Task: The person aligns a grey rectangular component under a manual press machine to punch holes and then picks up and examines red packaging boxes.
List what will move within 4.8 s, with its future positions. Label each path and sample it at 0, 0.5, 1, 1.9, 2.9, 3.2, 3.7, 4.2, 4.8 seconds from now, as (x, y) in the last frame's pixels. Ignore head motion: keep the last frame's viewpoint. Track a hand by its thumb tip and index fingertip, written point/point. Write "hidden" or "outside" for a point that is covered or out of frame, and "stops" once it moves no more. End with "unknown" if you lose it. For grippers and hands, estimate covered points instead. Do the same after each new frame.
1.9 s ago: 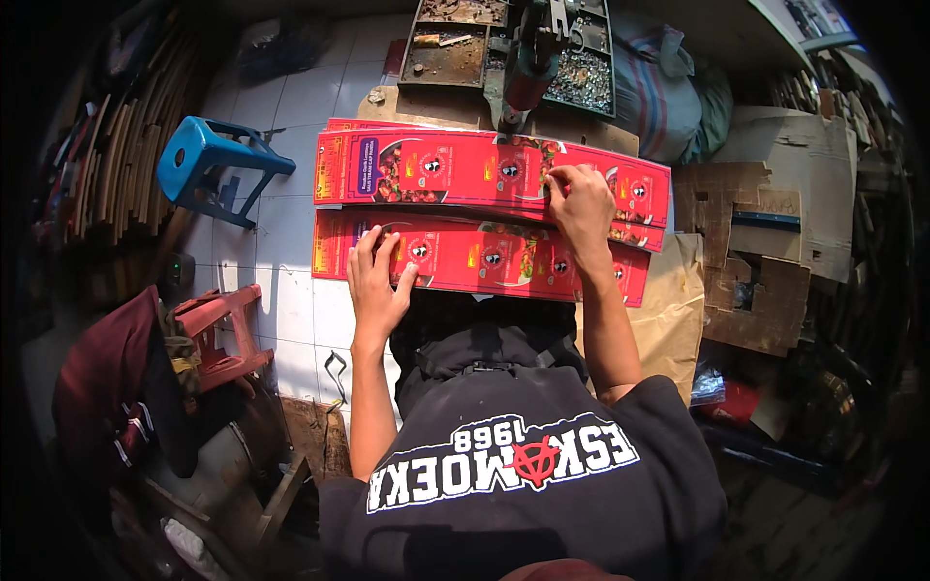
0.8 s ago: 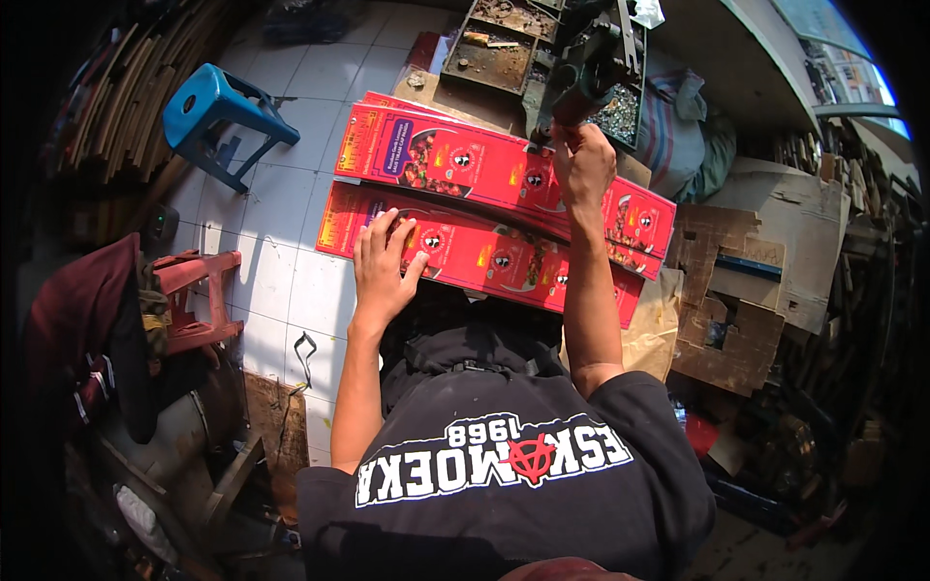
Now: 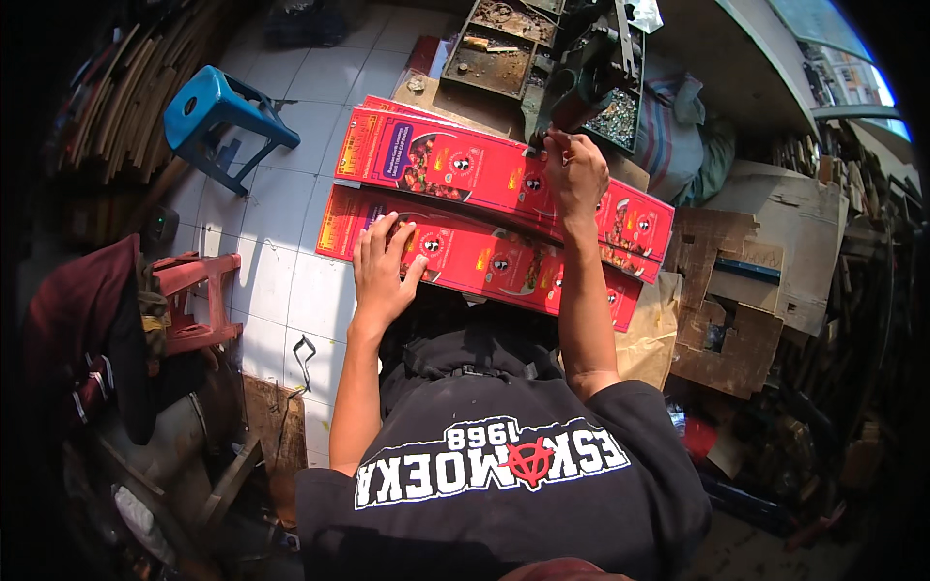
long red printed packaging strip with grey back: (484, 259) (482, 260) (479, 259) (476, 267) (508, 288) (505, 294) (518, 281) (531, 306) (486, 344)
left hand: (422, 260)/(410, 225) (369, 241)/(354, 217) (325, 221)/(308, 211) (303, 224)/(296, 214) (326, 236)/(326, 219) (323, 245)/(325, 229) (313, 251)/(311, 229) (339, 284)/(332, 250) (360, 292)/(343, 270)
right hand: (551, 140)/(556, 132) (632, 263)/(649, 250) (622, 300)/(633, 296) (638, 295)/(638, 296) (681, 317)/(674, 321) (676, 318)/(668, 329) (700, 323)/(688, 314) (714, 398)/(702, 366) (663, 408)/(658, 381)

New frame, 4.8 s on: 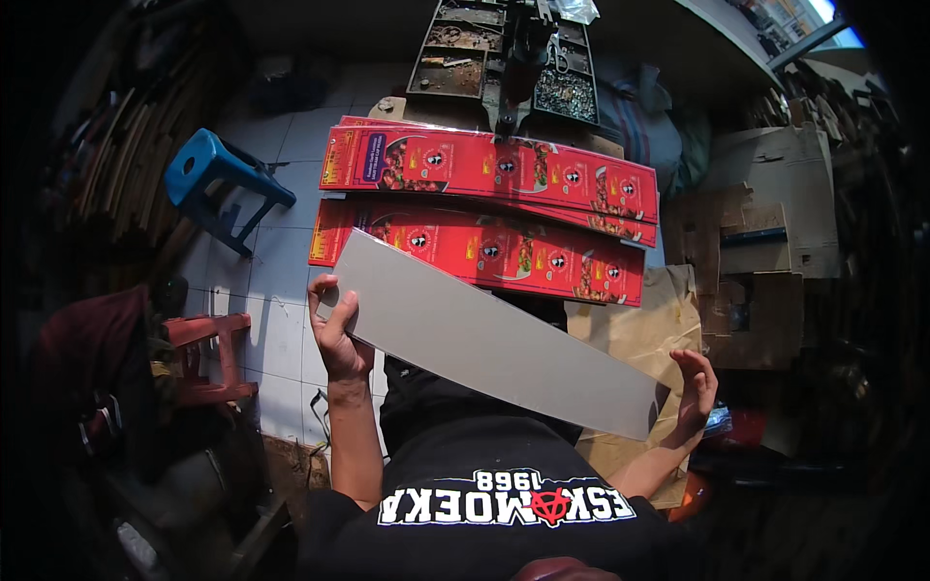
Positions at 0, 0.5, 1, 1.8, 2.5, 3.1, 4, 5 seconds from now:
long red printed packaging strip with grey back: (491, 343) (538, 288) (542, 231) (527, 226) (535, 229) (539, 227) stops
left hand: (349, 295)/(332, 275) (490, 218)/(481, 184) (493, 134)/(492, 134) (482, 140)/(483, 137) (484, 137)/(487, 134) (489, 140)/(494, 133) (486, 133)/(491, 129) (489, 131)/(493, 128)
right hand: (701, 376)/(688, 351) (589, 334)/(592, 309) (586, 273)/(592, 245) (575, 277)/(582, 254) (580, 275)/(586, 252) (591, 282)/(597, 254) (597, 272)/(602, 244) (590, 269)/(595, 243)

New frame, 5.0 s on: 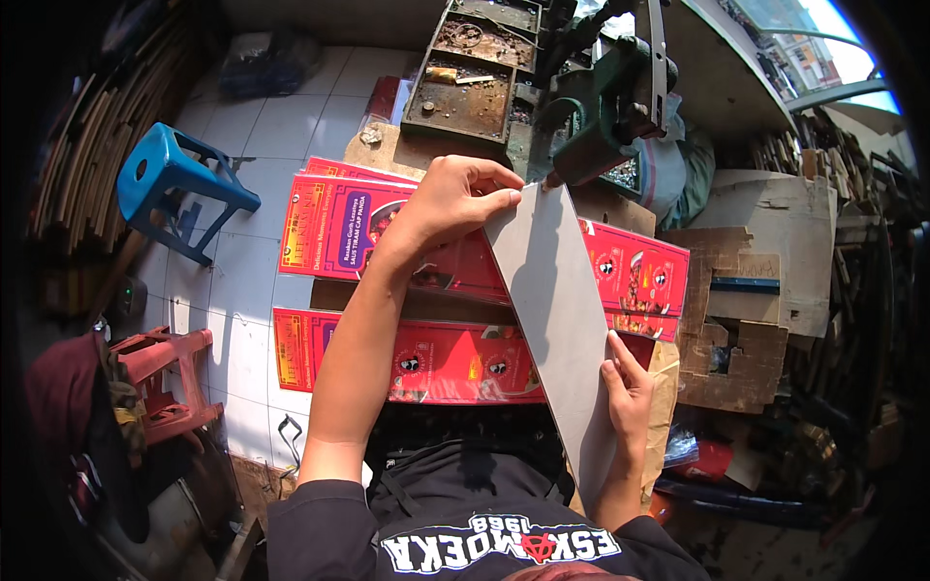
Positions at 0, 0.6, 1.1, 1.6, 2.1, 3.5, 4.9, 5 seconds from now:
long red printed packaging strip with grey back: (564, 320) (566, 318) (567, 320) (566, 322) (567, 343) (535, 341) (541, 352) (540, 353)
left hand: (515, 196)/(519, 186) (514, 193)/(519, 184) (516, 194)/(520, 185) (516, 198)/(520, 188) (515, 227)/(516, 217) (482, 240)/(488, 230) (467, 238)/(475, 228) (468, 240)/(476, 228)
right hand: (603, 365)/(612, 333) (607, 364)/(617, 332) (608, 364)/(618, 333) (608, 365)/(618, 335) (607, 381)/(617, 350) (627, 153)/(626, 142) (589, 193)/(585, 192) (590, 193)/(587, 192)

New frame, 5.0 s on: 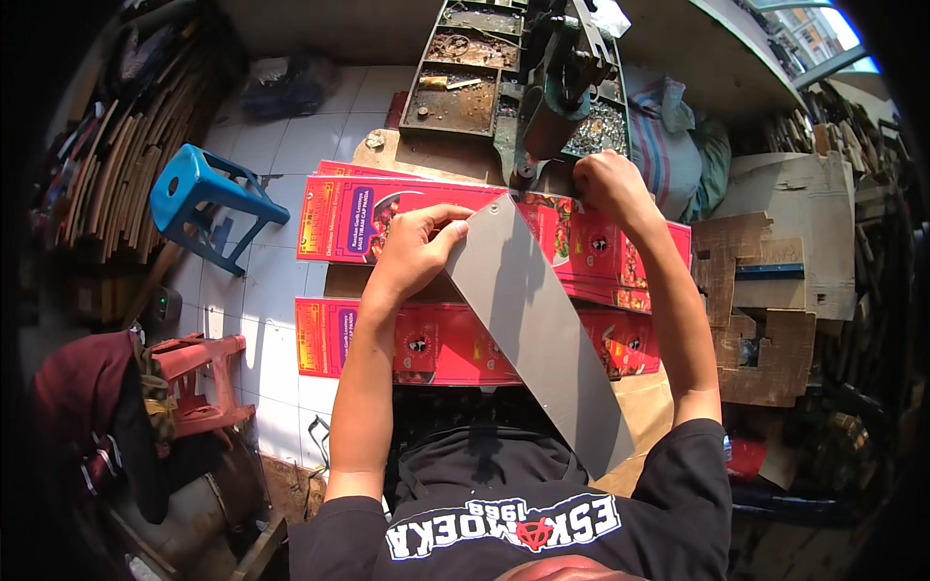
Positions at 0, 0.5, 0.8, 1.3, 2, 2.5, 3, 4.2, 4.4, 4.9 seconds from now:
long red printed packaging strip with grey back: (539, 328) (541, 326) (540, 327) (539, 326) (597, 322) (584, 290) (583, 287) (587, 331) (591, 354) (602, 397)
left hand: (463, 223)/(471, 213) (466, 220)/(475, 214) (463, 220)/(472, 214) (460, 224)/(471, 213) (537, 199)/(531, 201) (509, 190)/(507, 167) (511, 190)/(509, 169) (530, 196)/(534, 185) (521, 218)/(531, 199) (429, 312)/(512, 283)
right hand: (586, 176)/(584, 177) (535, 161)/(534, 156) (528, 170)/(527, 160) (558, 226)/(558, 192) (623, 363)/(636, 320) (618, 330)/(631, 292) (619, 329)/(632, 289) (636, 417)/(601, 364) (641, 463)/(552, 404) (600, 448)/(652, 390)

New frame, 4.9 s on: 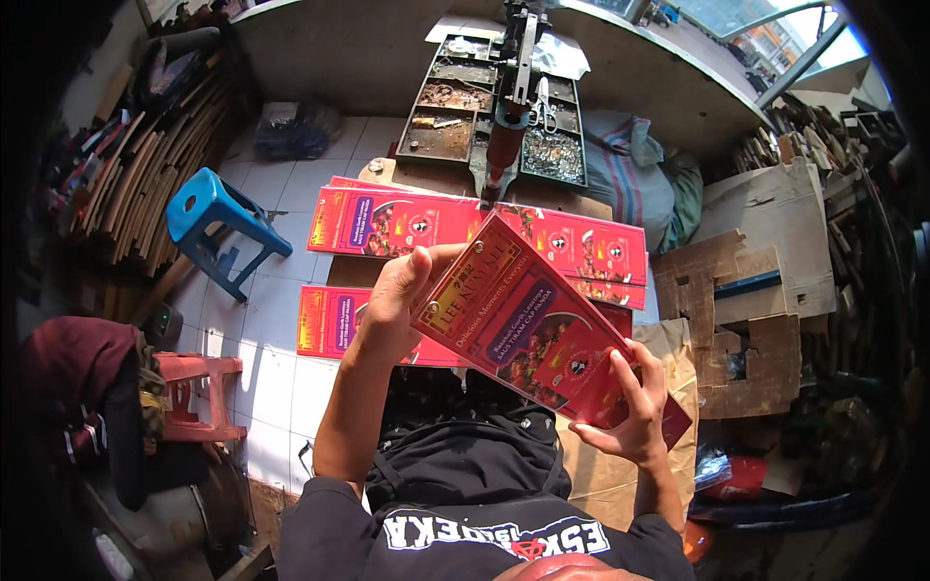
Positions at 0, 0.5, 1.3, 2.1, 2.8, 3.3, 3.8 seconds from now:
long red printed packaging strip with grey back: (559, 346) (588, 342) (557, 367) (542, 319) (523, 314) stops
left hand: (410, 246)/(474, 244) (459, 290)/(470, 268) (404, 336)/(396, 314) (380, 293)/(373, 282) (417, 257)/(410, 245) (408, 261)/(405, 250) (407, 264)/(401, 255)
right hand: (575, 424)/(613, 353) (590, 408)/(638, 347) (565, 414)/(587, 358) (566, 371)/(586, 314) (557, 371)/(580, 324) (556, 371)/(577, 326) (553, 371)/(573, 328)

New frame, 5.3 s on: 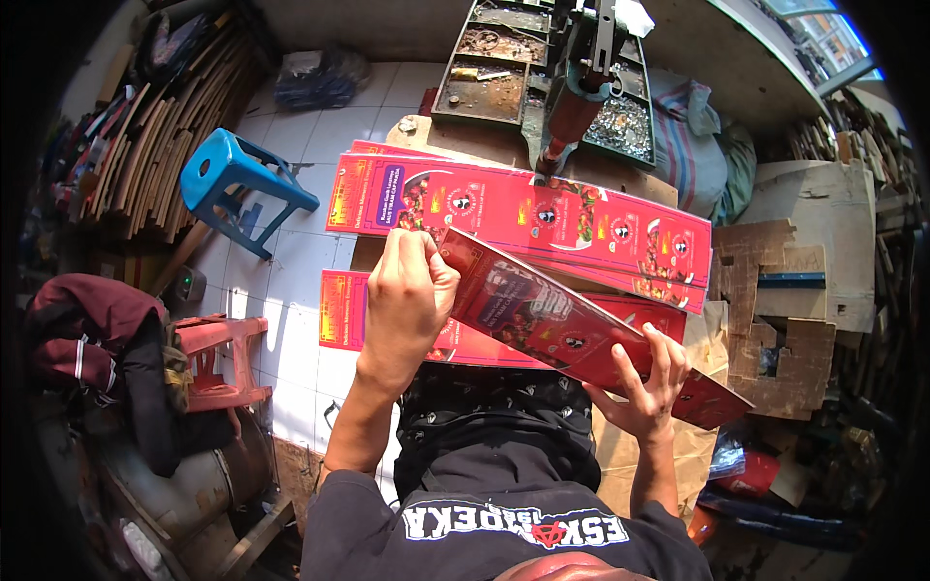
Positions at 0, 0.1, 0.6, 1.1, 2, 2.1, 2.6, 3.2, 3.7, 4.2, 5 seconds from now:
long red printed packaging strip with grey back: (574, 334) (576, 331) (580, 331) (573, 324) (523, 326) (524, 325) (553, 311) (581, 318) stops
left hand: (432, 259)/(427, 252) (428, 259)/(424, 252) (441, 259)/(442, 244) (436, 240)/(430, 230) (390, 238)/(386, 239) (391, 237)/(386, 237) (405, 245)/(402, 227) (471, 242)/(454, 229) (448, 256)/(443, 246) (448, 243)/(452, 229) (459, 252)/(459, 242)
right hand: (592, 383)/(616, 346) (592, 382)/(620, 344) (594, 379)/(623, 341) (585, 379)/(614, 342) (542, 380)/(550, 346) (543, 379)/(553, 345) (567, 369)/(602, 329) (594, 365)/(627, 347) (592, 369)/(624, 345) (597, 370)/(636, 337) (594, 373)/(632, 339)

